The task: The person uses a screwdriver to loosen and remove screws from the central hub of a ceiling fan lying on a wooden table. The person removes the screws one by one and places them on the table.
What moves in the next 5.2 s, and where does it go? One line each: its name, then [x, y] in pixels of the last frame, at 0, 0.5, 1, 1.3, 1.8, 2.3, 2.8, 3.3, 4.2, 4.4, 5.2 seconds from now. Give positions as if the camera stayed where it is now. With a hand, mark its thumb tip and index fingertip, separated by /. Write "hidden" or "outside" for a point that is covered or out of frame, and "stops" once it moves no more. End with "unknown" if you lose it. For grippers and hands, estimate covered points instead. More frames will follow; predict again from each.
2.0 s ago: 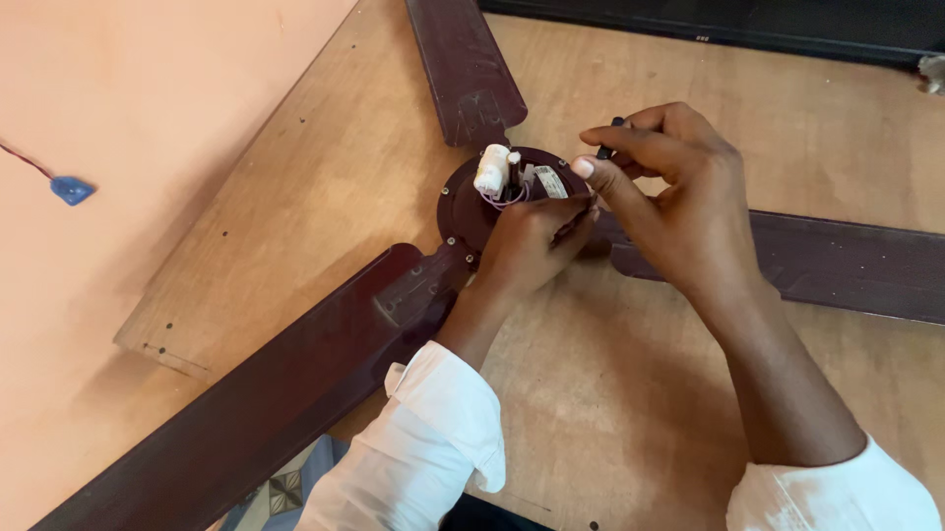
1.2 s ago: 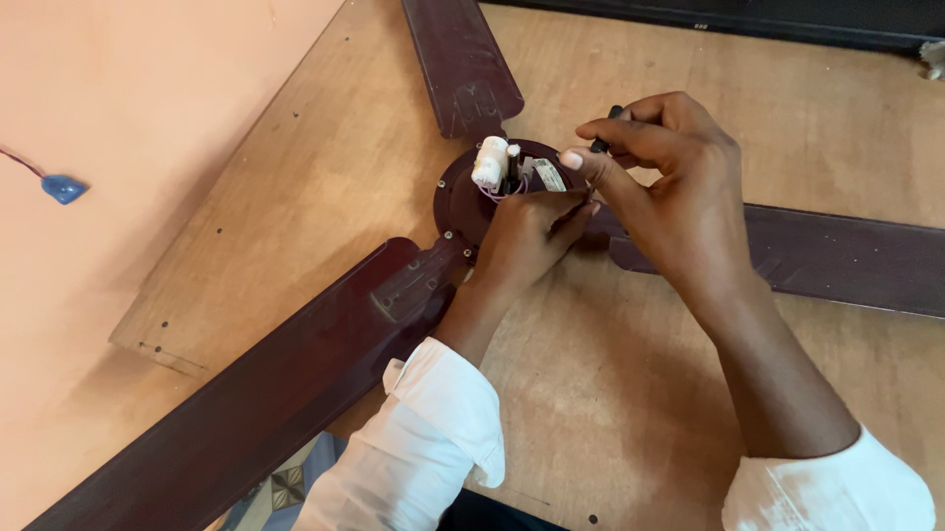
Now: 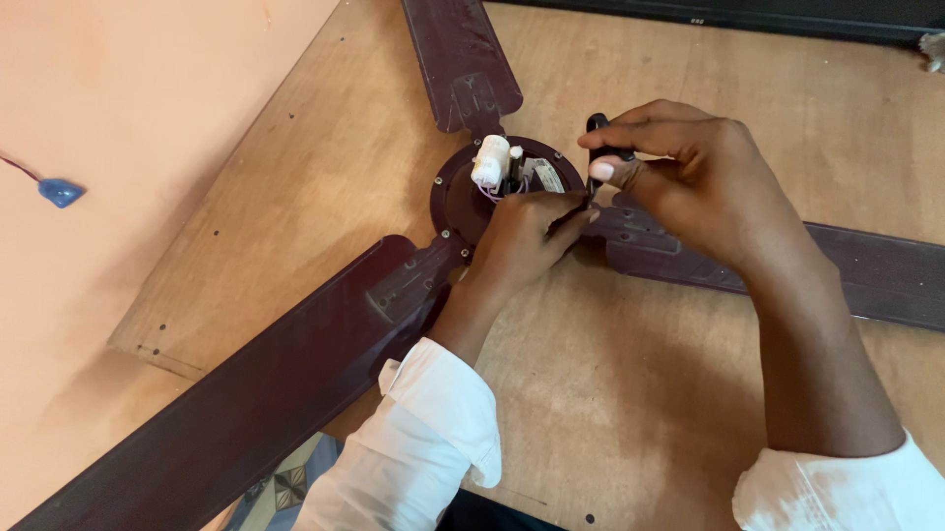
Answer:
left hand: [594, 214]/[592, 199] [586, 215]/[584, 213] [587, 217]/[587, 211] [585, 214]/[586, 210] [588, 213]/[589, 204] [589, 213]/[588, 203] [587, 215]/[589, 204] [589, 213]/[591, 201] [579, 216]/[587, 198] [583, 211]/[586, 196] [581, 223]/[573, 221]
right hand: [604, 168]/[587, 141] [580, 176]/[581, 140] [572, 168]/[581, 138] [571, 167]/[581, 132] [571, 165]/[584, 129] [568, 163]/[586, 128] [568, 162]/[586, 130] [582, 147]/[599, 121] [626, 142]/[608, 105] [625, 139]/[612, 102] [577, 165]/[585, 124]

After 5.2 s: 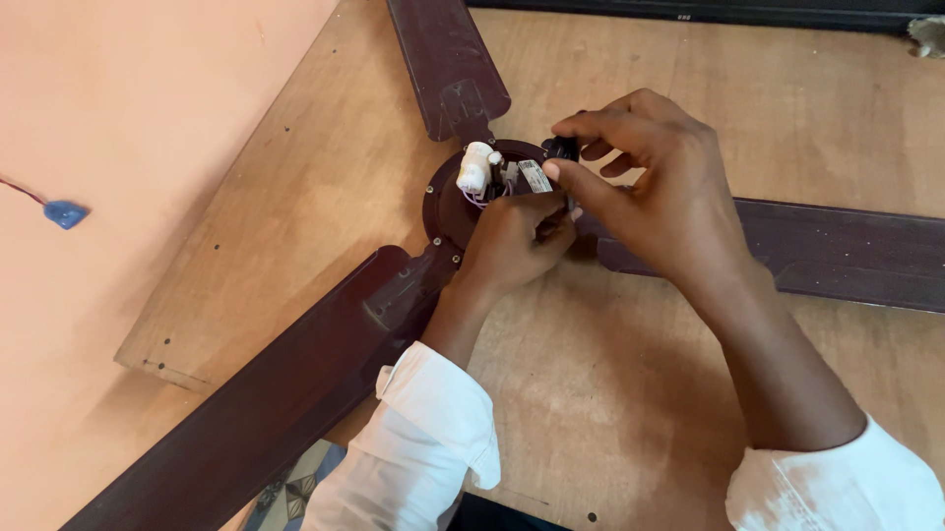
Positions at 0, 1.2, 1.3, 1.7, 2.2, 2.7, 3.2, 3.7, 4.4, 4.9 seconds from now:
black-handled scissors: [565, 158] [575, 167] [574, 167] [582, 167] [572, 163] [571, 165] [570, 164] [584, 155] [581, 161] [591, 154]
left hand: [569, 224]/[562, 222] [575, 214]/[577, 200] [576, 216]/[576, 204] [575, 216]/[576, 206] [571, 219]/[572, 212] [575, 216]/[576, 204] [579, 216]/[579, 203] [577, 217]/[578, 212] [578, 216]/[575, 206] [577, 214]/[583, 188]
right hand: [557, 167]/[562, 127] [589, 153]/[586, 134] [588, 154]/[585, 135] [592, 150]/[575, 130] [581, 165]/[576, 141] [582, 155]/[577, 135] [585, 156]/[577, 134] [556, 149]/[586, 136] [585, 148]/[591, 128] [577, 142]/[598, 117]

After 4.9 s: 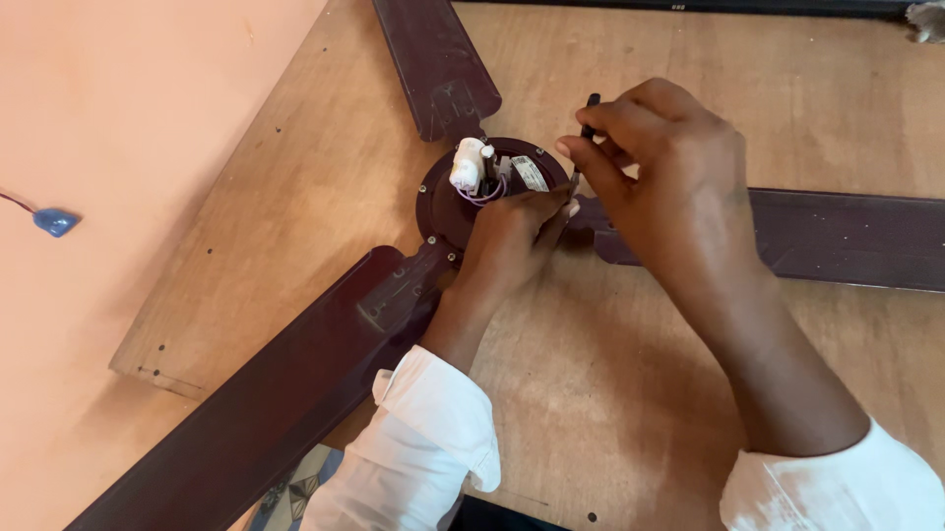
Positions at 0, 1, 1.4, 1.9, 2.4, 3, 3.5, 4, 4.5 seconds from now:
black-handled scissors: [582, 150] [578, 163] [558, 169] [558, 165] [557, 166] [558, 165] [568, 169] [576, 164] [575, 165]
left hand: [571, 211]/[576, 185] [570, 211]/[568, 196] [571, 213]/[568, 200] [556, 210]/[562, 191] [554, 212]/[563, 192] [547, 221]/[566, 194] [552, 217]/[566, 196] [568, 215]/[568, 200] [569, 217]/[569, 205]
right hand: [567, 139]/[588, 113] [612, 131]/[586, 115] [582, 148]/[575, 130] [582, 140]/[574, 124] [579, 137]/[568, 116] [579, 135]/[568, 116] [597, 136]/[590, 119] [569, 145]/[582, 112] [571, 149]/[593, 132]

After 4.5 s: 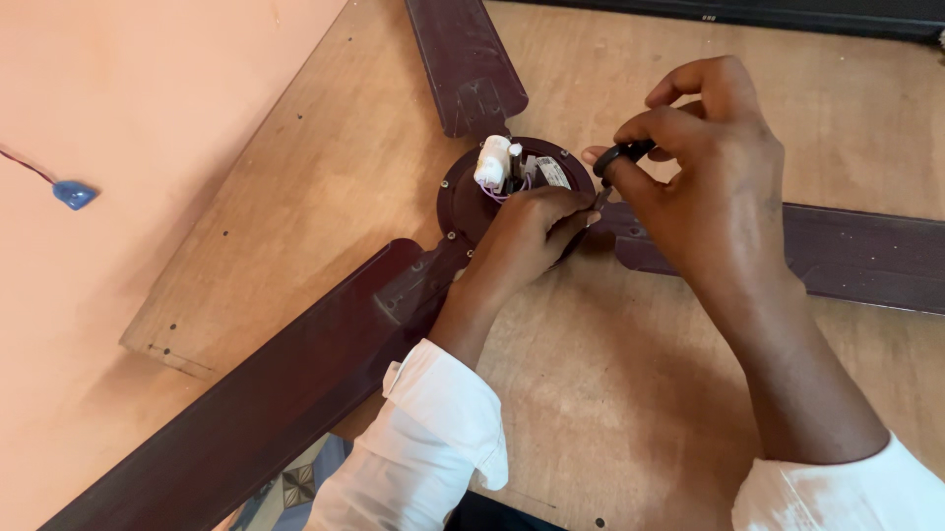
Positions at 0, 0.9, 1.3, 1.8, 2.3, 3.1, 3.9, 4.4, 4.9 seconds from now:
black-handled scissors: [610, 165] [604, 151] [604, 152] [603, 161] [599, 168] [607, 146] [600, 155] stops
right hand: [606, 148]/[631, 132] [602, 143]/[614, 115] [595, 139]/[611, 117] [592, 157]/[596, 116] [613, 171]/[588, 138] [599, 149]/[608, 88] [597, 152]/[597, 104] [597, 150]/[604, 102] [593, 150]/[604, 109]

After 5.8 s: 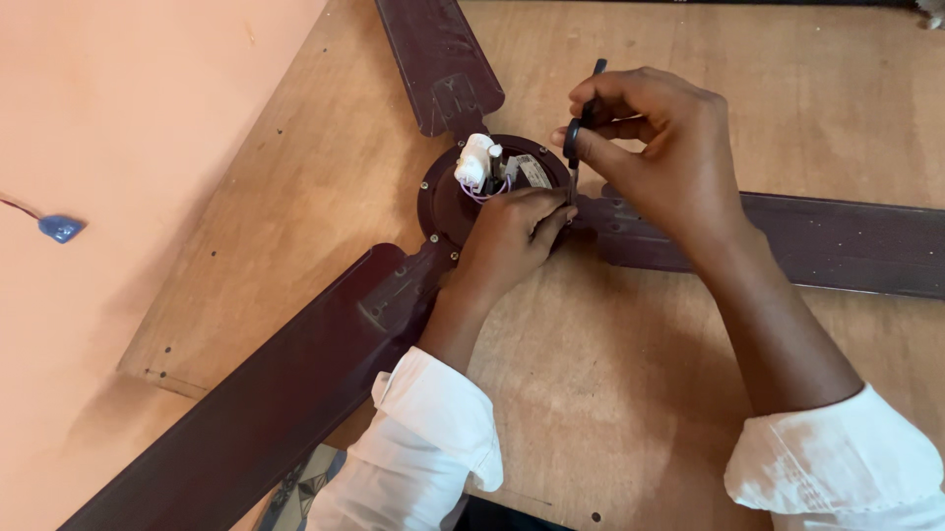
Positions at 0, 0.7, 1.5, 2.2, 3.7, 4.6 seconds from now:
black-handled scissors: [574, 145] [576, 148] [588, 160] [580, 157] [580, 160] [569, 152]
right hand: [568, 128]/[576, 95] [573, 136]/[576, 107] [606, 155]/[586, 139] [575, 160]/[582, 154] [587, 121]/[571, 120] [574, 135]/[584, 124]

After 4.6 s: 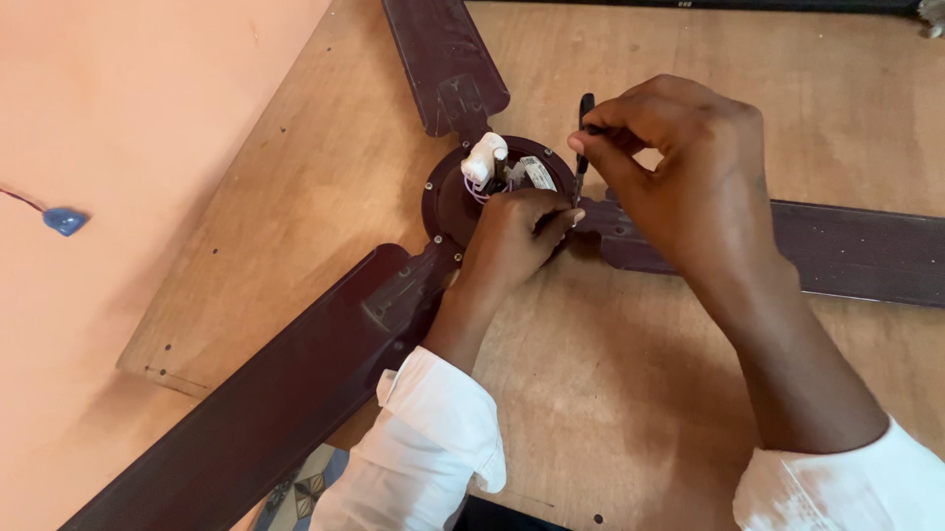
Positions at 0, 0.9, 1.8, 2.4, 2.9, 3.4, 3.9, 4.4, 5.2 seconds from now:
black-handled scissors: [583, 155] [584, 163] [576, 183] [571, 169] [559, 167] [562, 175] [573, 183] [582, 179] [543, 176]
left hand: [579, 213]/[571, 210] [543, 227]/[570, 190] [549, 224]/[568, 192] [550, 213]/[566, 195] [544, 215]/[565, 189] [551, 199]/[559, 178] [553, 198]/[557, 182] [552, 199]/[558, 181] [554, 199]/[565, 180]
right hand: [589, 137]/[599, 126] [630, 108]/[612, 98] [591, 143]/[589, 107] [600, 120]/[573, 103] [595, 129]/[590, 112] [599, 130]/[585, 116] [591, 129]/[603, 113] [605, 130]/[598, 104] [570, 133]/[566, 102]

